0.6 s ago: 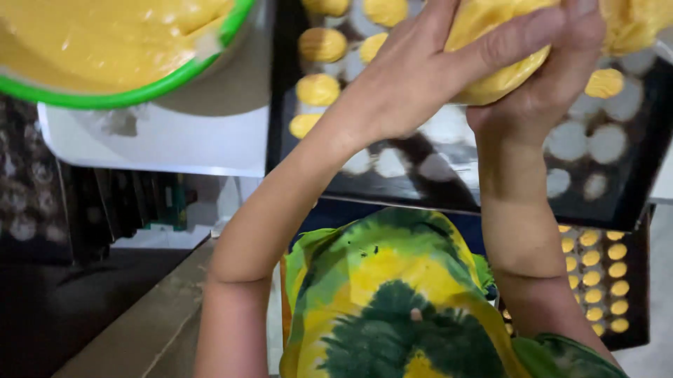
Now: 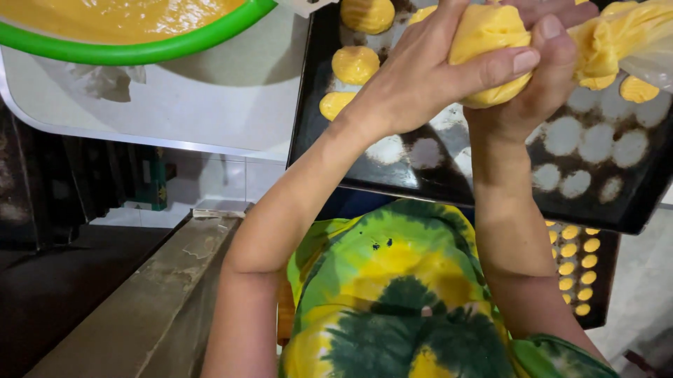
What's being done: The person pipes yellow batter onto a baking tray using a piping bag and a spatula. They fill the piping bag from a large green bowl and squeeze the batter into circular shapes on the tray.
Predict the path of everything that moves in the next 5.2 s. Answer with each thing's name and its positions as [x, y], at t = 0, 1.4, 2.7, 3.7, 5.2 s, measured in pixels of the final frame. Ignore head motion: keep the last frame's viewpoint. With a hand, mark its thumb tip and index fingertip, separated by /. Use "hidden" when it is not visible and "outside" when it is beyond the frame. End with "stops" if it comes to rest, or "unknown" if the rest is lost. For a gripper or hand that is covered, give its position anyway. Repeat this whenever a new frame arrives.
piping bag of yellow batter: [494, 44] [646, 51] [600, 77] [660, 92] outside
left hand: [526, 59]/[507, 14] outside [653, 98]/outside outside outside
right hand: [573, 40]/outside outside/[672, 52] [646, 69]/[664, 66] outside outside

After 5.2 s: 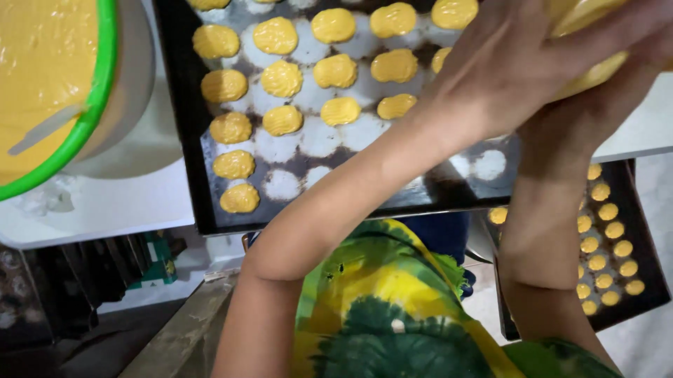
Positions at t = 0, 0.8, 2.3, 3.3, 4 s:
piping bag of yellow batter: [589, 26] [539, 76] [606, 74] [624, 75] outside
left hand: [637, 33]/outside [589, 73]/outside [666, 69]/outside outside outside
right hand: [655, 30]/outside [576, 56]/[576, 70] [649, 54]/[656, 68] [658, 60]/outside outside

